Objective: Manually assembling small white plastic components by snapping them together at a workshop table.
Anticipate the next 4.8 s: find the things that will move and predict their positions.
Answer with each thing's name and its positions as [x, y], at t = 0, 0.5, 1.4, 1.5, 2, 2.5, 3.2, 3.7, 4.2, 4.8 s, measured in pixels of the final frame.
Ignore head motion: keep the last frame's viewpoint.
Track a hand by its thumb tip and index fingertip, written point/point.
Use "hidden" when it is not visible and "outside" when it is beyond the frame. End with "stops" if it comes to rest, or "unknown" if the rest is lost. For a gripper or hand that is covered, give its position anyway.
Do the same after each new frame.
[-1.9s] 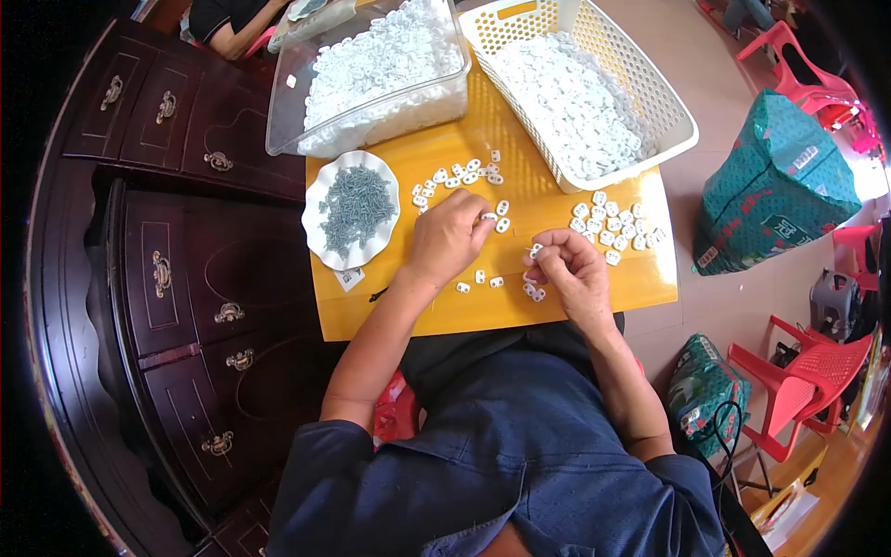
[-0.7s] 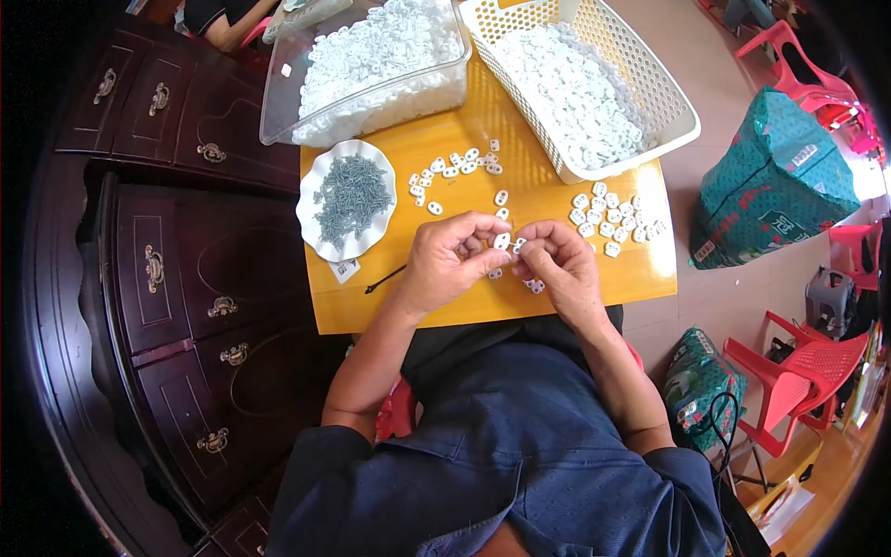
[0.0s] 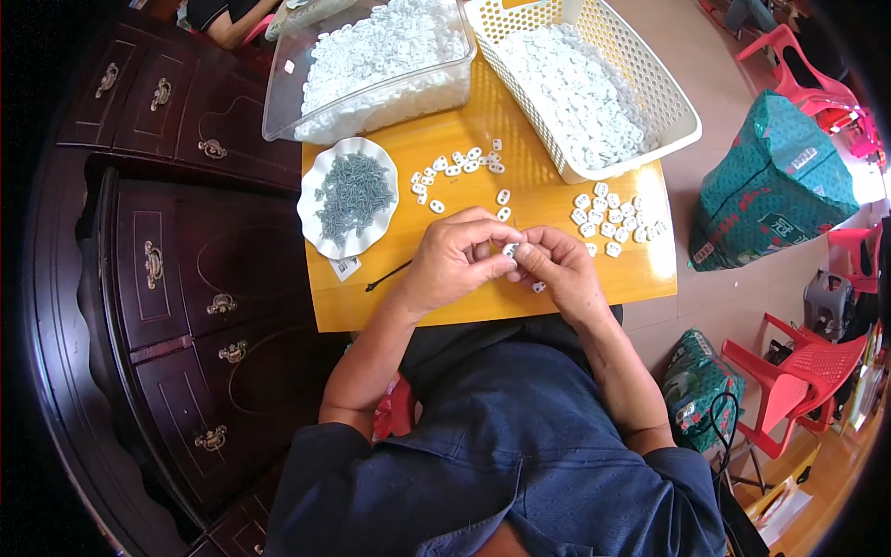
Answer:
small white plastic insert with metal pins: [512, 251] [517, 241] [535, 238] [557, 231] [588, 221] hidden hidden hidden hidden hidden
white oval two-hole plastic shell: [510, 251] [515, 241] [535, 238] [557, 231] [588, 221] hidden hidden hidden hidden hidden
small white plastic insert: [539, 287] [539, 287] [539, 287] [539, 287] [539, 287] [539, 287] hidden hidden [547, 284] [539, 265]
left hand: [510, 264]/[518, 239] [524, 252]/[520, 225] [518, 253]/[517, 221] [482, 226]/[481, 207] [455, 185]/[453, 181] [509, 225]/[512, 222] [495, 224]/[492, 221] [482, 240]/[485, 234] [498, 258]/[499, 253] [532, 274]/[536, 256]
right hand: [520, 245]/[510, 245] [533, 232]/[520, 238] [546, 231]/[536, 240] [568, 223]/[565, 232] [596, 216]/[604, 222] [596, 215]/[602, 217] [543, 282]/[556, 276] [540, 292]/[551, 284] [541, 291]/[549, 284] [546, 265]/[544, 267]

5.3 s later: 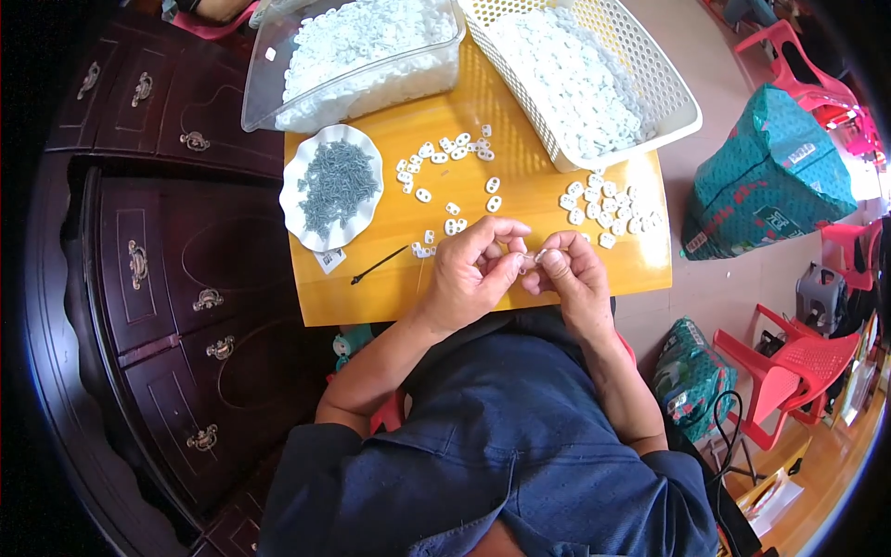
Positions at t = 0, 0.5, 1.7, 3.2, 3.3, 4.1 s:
small white plastic insert: [539, 256] [532, 258] [575, 245] [549, 250] [549, 250] [544, 258]
left hand: [515, 256]/[523, 233] [518, 254]/[523, 230] [512, 259]/[522, 238] [539, 255]/[539, 244] [537, 255]/[538, 241] [537, 254]/[535, 255]
right hand: [550, 252]/[541, 249] [542, 252]/[536, 252] [583, 241]/[578, 239] [556, 249]/[553, 252] stops

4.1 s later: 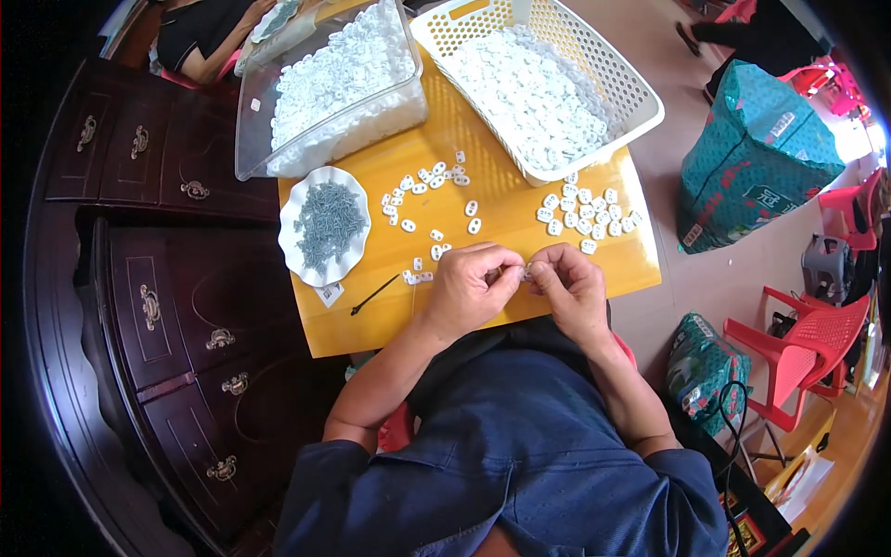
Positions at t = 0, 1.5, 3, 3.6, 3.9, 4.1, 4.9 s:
small white plastic insert: [528, 272] [534, 261] [515, 262] [516, 263] [517, 264] [517, 257] [578, 229]
white oval two-hole plastic shell: hidden [515, 257] [512, 262] [515, 263] [516, 264] [517, 257] [578, 230]
left hand: [519, 269]/[518, 270] [516, 268]/[516, 247] [520, 269]/[522, 236] [521, 269]/[523, 243] [523, 269]/[524, 245] [521, 271]/[519, 242] [428, 205]/[426, 212]
right hand: [535, 266]/[534, 268] [542, 255]/[540, 259] [527, 252]/[516, 256] [530, 253]/[515, 259] [530, 255]/[515, 265] [531, 247]/[514, 259] [585, 223]/[597, 233]

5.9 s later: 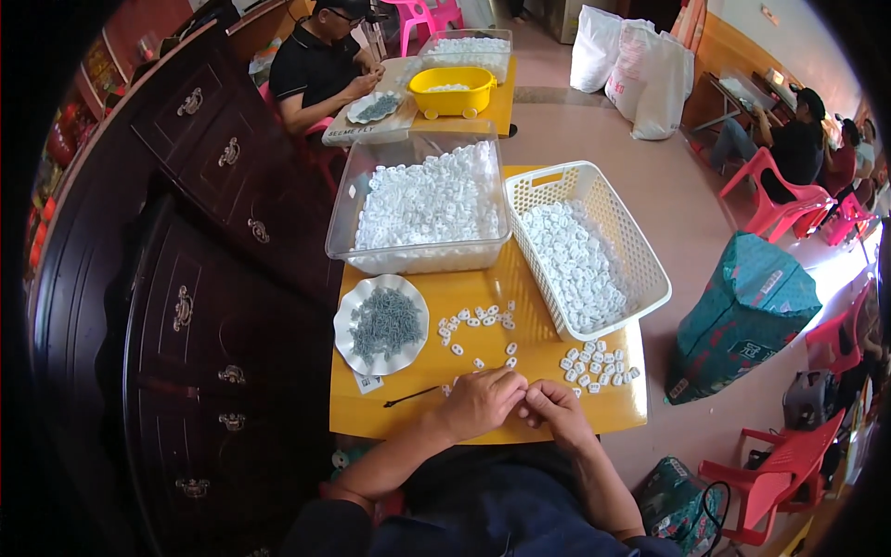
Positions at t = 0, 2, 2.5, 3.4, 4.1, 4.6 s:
left hand: [523, 394]/[518, 389] [486, 381]/[483, 381] [502, 392]/[500, 390] unknown
right hand: [531, 391]/[520, 401] [511, 405]/[515, 400] [521, 396]/[516, 393] stops

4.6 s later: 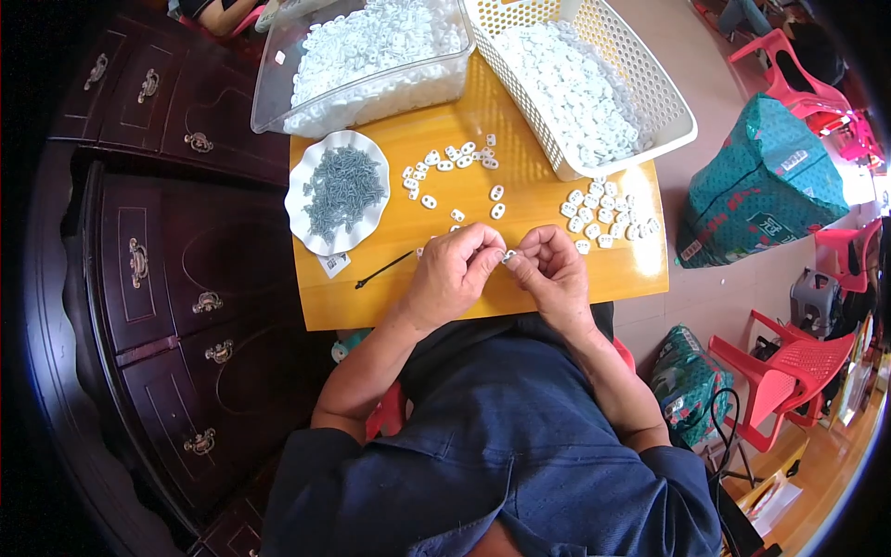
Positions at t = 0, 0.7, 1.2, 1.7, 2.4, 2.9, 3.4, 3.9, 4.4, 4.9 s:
small white plastic insert: [508, 256] [531, 244] [539, 240] [542, 236] [522, 247] [516, 253] stops
white oval two-hole plastic shell: [497, 210] [497, 210] [500, 216] [505, 236] [500, 243] [500, 246] [502, 248] [504, 250] stops
left hand: [499, 251]/[496, 248] [499, 222]/[489, 205] [493, 219]/[488, 218] [509, 239]/[508, 234] [493, 237]/[496, 232] [495, 238]/[503, 234] [497, 241]/[505, 236] [500, 243]/[508, 239] [501, 242]/[505, 238] [507, 244]/[510, 235]
right hand: [510, 260]/[523, 248] [535, 245]/[542, 235] [543, 244]/[550, 232] [546, 239]/[553, 226] [525, 252]/[532, 236] [519, 257]/[525, 241] stops

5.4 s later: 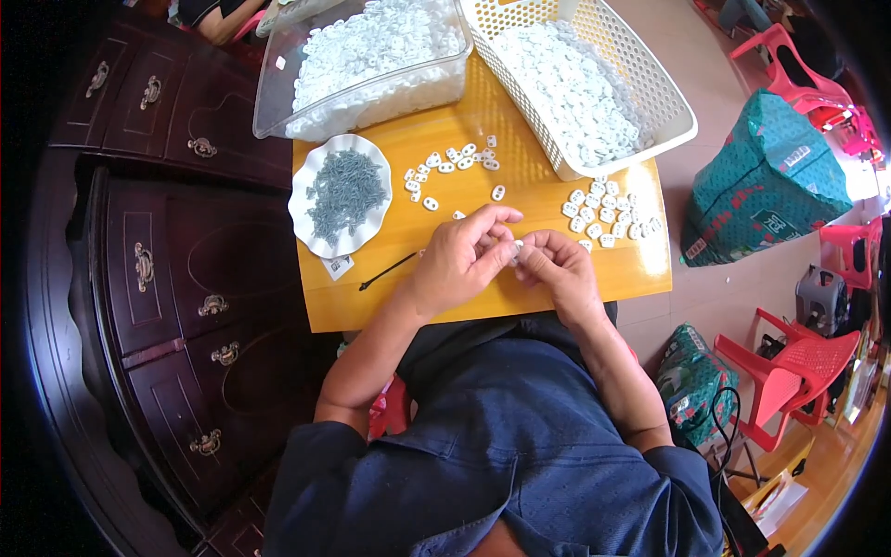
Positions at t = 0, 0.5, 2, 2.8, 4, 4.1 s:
small white plastic insert: [517, 251] [519, 243] [527, 249] [578, 244] hidden hidden
white oval two-hole plastic shell: [515, 251] [518, 243] [527, 249] [578, 244] hidden hidden
left hand: [514, 249]/[516, 220] [518, 254]/[520, 226] [528, 257]/[530, 235] [569, 264]/[574, 228] [628, 253]/[646, 210] [631, 253]/[649, 210]
right hand: [522, 249]/[517, 252] [531, 236]/[519, 243] [540, 248]/[527, 251] [597, 238]/[588, 240] [675, 189]/[652, 179] [675, 190]/[651, 179]

